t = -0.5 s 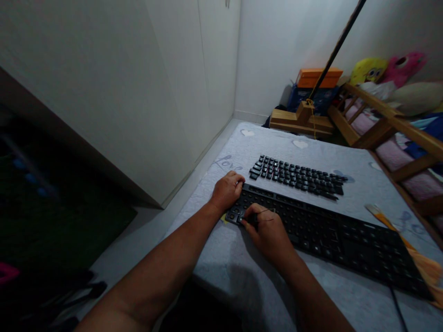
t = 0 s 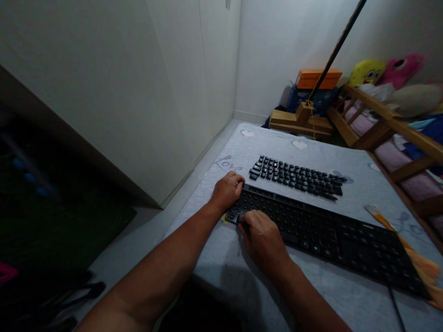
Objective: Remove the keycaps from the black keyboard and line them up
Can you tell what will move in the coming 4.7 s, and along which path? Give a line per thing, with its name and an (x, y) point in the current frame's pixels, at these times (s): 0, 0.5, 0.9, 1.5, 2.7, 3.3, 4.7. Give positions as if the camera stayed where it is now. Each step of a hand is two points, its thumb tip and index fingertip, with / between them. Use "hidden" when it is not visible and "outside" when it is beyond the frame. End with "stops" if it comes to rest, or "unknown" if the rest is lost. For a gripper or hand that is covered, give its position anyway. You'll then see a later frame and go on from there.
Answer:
wire keycap puller: (245, 224) (262, 210) (259, 200) (280, 196) (269, 192) hidden hidden
small black keycap: (240, 220) (240, 220) (241, 218) (251, 190) (260, 189) (266, 183) (261, 180)
left hand: (240, 184)/(245, 184) (241, 183)/(245, 184) (241, 183)/(245, 184) (252, 193)/(255, 190) (257, 194)/(260, 189) (246, 186)/(248, 182) (240, 183)/(243, 182)
right hand: (245, 224)/(241, 228) (246, 216)/(247, 215) (247, 212)/(249, 209) (263, 199)/(265, 199) (267, 195)/(261, 190) (268, 182)/(266, 181) (266, 180)/(266, 181)

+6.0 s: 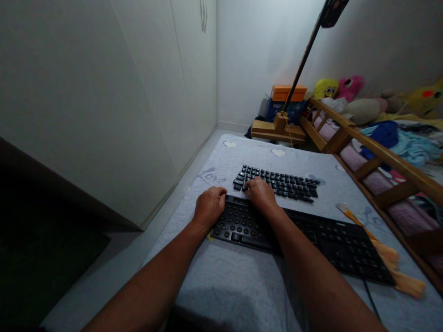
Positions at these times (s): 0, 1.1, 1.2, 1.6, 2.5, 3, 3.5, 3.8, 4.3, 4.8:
wire keycap puller: hidden (254, 236) (250, 236) (247, 245) (247, 245) (248, 244) (262, 240) (250, 241) (255, 229) (253, 219)
right hand: (249, 190)/(245, 190) (247, 234)/(249, 237) (243, 238)/(245, 239) (238, 248)/(242, 253) (249, 242)/(245, 246) (244, 249)/(245, 249) (246, 241)/(245, 238) (242, 244)/(241, 240) (242, 234)/(241, 232) (241, 227)/(241, 228)

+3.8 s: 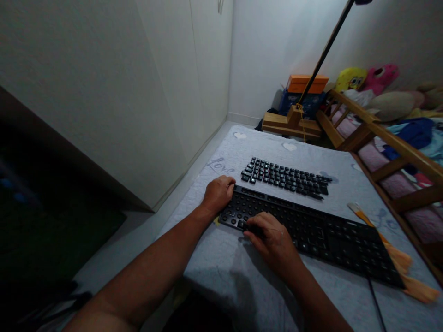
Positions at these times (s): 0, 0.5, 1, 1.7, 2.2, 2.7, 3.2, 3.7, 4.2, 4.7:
wire keycap puller: (255, 230) (261, 219) (259, 209) (272, 203) (276, 203) (260, 206) (258, 202) hidden hidden hidden
small black keycap: (242, 224) (242, 224) (243, 224) (250, 213) (251, 209) (254, 205) (255, 201) (263, 185) stops
left hand: (232, 185)/(236, 183) (233, 185)/(236, 184) (233, 185)/(237, 185) (249, 207)/(253, 201) (252, 214)/(253, 209) (251, 207)/(254, 202) (253, 205)/(255, 200) (239, 187)/(243, 183) stops
right hand: (247, 231)/(247, 228) (248, 222)/(247, 220) (247, 216)/(247, 217) (259, 208)/(259, 209) (263, 206)/(261, 208) (260, 210)/(256, 203) (257, 206)/(255, 202) (264, 185)/(263, 184) stops

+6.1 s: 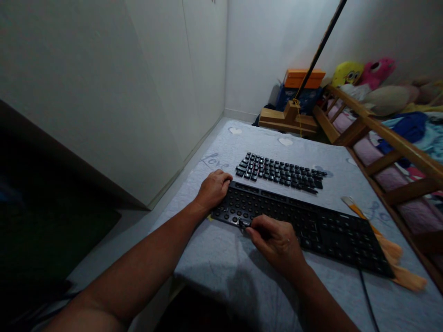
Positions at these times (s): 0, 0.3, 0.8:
wire keycap puller: (255, 231) (260, 228) (265, 219)
right hand: (250, 229)/(253, 236) (256, 226)/(258, 235) (260, 219)/(254, 217)

